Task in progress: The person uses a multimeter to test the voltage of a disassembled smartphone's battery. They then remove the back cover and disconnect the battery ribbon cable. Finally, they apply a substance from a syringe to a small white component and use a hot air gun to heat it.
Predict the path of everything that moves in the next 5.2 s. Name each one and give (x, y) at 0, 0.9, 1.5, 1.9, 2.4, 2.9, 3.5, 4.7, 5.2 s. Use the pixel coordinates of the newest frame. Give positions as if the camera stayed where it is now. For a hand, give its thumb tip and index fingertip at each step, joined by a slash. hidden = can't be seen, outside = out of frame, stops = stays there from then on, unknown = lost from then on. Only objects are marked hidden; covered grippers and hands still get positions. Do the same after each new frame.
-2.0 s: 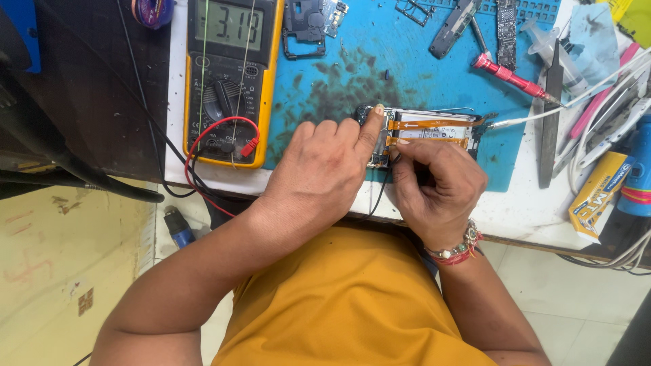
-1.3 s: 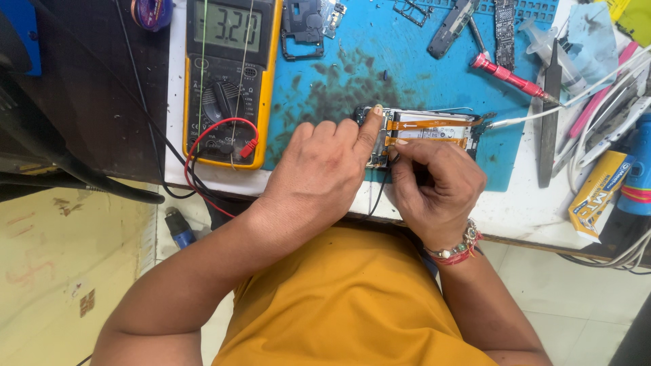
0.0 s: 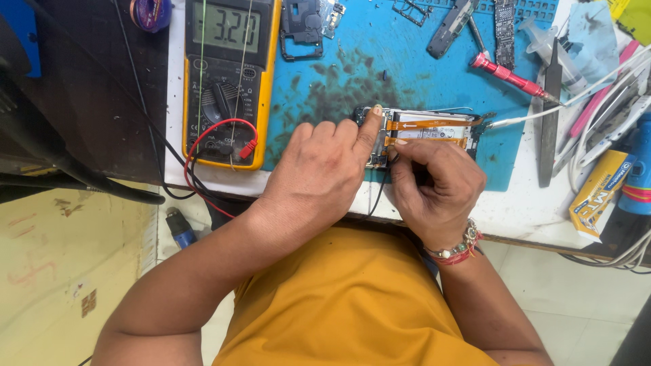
right hand: (399, 151)/(402, 147) (399, 152)/(402, 147) (399, 152)/(401, 148) (399, 153)/(402, 148) (399, 152)/(401, 148) (398, 152)/(402, 147) (399, 155)/(402, 148) (404, 170)/(408, 162) (400, 161)/(402, 157)

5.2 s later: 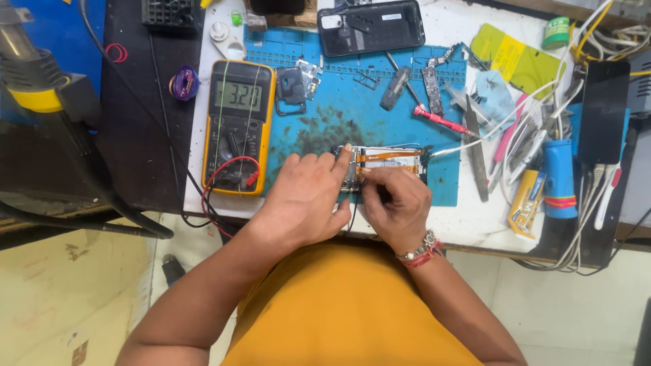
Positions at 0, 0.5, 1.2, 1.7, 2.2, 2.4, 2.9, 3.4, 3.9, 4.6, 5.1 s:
disassembled smartphone: (381, 166) (381, 166) (381, 166) (381, 166) (381, 166) (382, 174) (395, 140) (381, 140) (385, 145) (387, 149) (397, 148)
white charging cable: (492, 134) (492, 134) (492, 134) (492, 134) (492, 134) (492, 134) (518, 98) (516, 100) (501, 107) stops
left hand: (346, 206)/(344, 149) (348, 203)/(344, 149) (349, 201)/(345, 146) (330, 215)/(333, 173) (352, 204)/(351, 155) (356, 200)/(357, 157) (366, 134)/(373, 122) (371, 120)/(374, 112) (375, 126)/(376, 116) (374, 132)/(374, 123) (400, 162)/(382, 104)
right hand: (369, 182)/(368, 177) (368, 182)/(367, 176) (367, 181)/(367, 174) (374, 213)/(373, 213) (406, 233)/(403, 226) (392, 210)/(403, 188) (406, 147)/(410, 131) (402, 159)/(403, 140) (393, 165)/(397, 154) (392, 166)/(398, 155) (404, 163)/(413, 151)

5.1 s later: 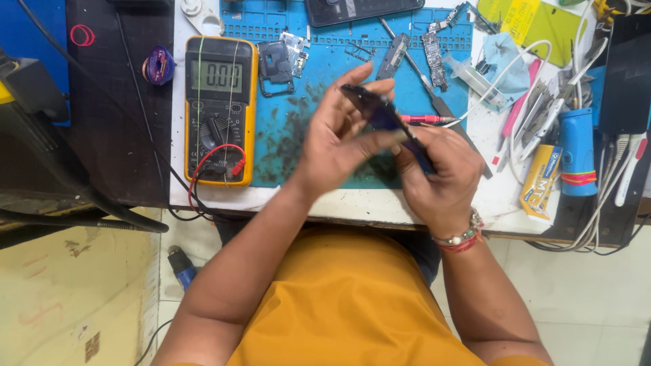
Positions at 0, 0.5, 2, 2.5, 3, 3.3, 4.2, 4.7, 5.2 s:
disassembled smartphone: (390, 124) (354, 149) (341, 143) (339, 138) (342, 135) (341, 136) (339, 136) (339, 141) (344, 150)
white charging cable: (507, 69) (508, 70) (481, 66) (466, 68) stops
left hand: (391, 141)/(369, 76) (372, 180)/(353, 97) (257, 94)/(349, 81) (264, 93)/(347, 81) (246, 98)/(345, 81) (244, 99)/(346, 79) (240, 98)/(343, 77) (244, 99)/(344, 77) (290, 100)/(344, 95)
right hand: (395, 142)/(404, 128) (415, 165)/(418, 136) (408, 128)/(412, 114) (334, 153)/(331, 128) (328, 157)/(323, 130) (337, 152)/(322, 131) (310, 188)/(315, 125) (346, 121)/(347, 100) (363, 85)/(356, 86)

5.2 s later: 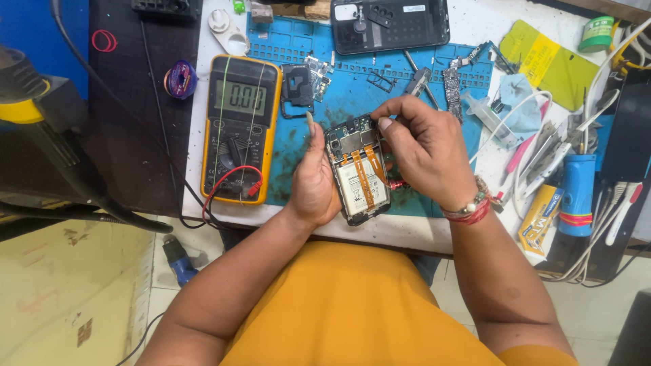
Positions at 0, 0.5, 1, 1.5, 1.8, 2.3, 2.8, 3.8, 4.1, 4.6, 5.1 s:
disassembled smartphone: (357, 170) (358, 170) (359, 171) (357, 172) (359, 172) (359, 174) (389, 221) (374, 188) (369, 190) stops
left hand: (312, 124)/(366, 124) (311, 123)/(372, 126) (312, 124)/(375, 128) (313, 124)/(375, 124) (313, 125)/(376, 128) (322, 156)/(384, 133) (358, 238)/(419, 175) (332, 165)/(407, 146) (324, 145)/(395, 139) (372, 171)/(388, 150) (369, 166)/(383, 159)
right hand: (388, 121)/(380, 120) (389, 124)/(379, 121) (392, 121)/(380, 118) (392, 120)/(379, 118) (392, 118)/(381, 120) (392, 165)/(402, 150) (424, 225)/(434, 222) (404, 182)/(412, 164) (387, 160)/(394, 144) (396, 150)/(396, 126) (400, 144)/(385, 134)

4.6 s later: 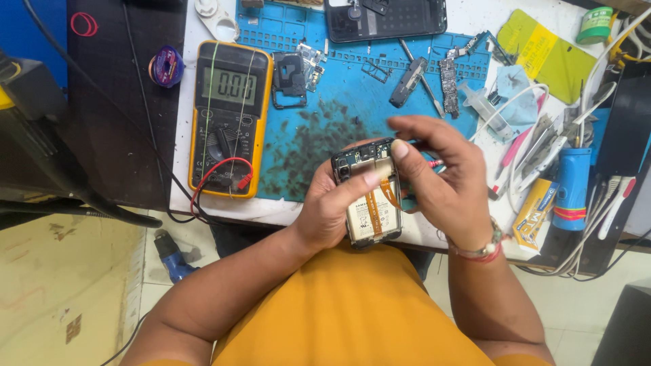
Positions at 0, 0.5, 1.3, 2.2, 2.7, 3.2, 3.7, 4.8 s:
disassembled smartphone: (367, 193) (366, 191) (338, 152) (321, 131) (318, 134) (394, 134) (403, 156) (384, 151)
white charging cable: (492, 118) (492, 118) (507, 105) (477, 120) (473, 123) (484, 110) (503, 116) (525, 109)
left hand: (370, 172)/(387, 150) (366, 166)/(381, 159) (331, 123)/(345, 93) (299, 105)/(310, 73) (299, 108)/(300, 68) (337, 139)/(328, 74) (353, 155)/(356, 148) (334, 151)/(344, 140)
right hand: (395, 150)/(395, 125) (399, 143)/(383, 132) (413, 166)/(416, 144) (372, 186)/(391, 176) (370, 191)/(373, 168) (417, 167)/(431, 155) (437, 178)/(451, 165) (386, 193)/(407, 170)

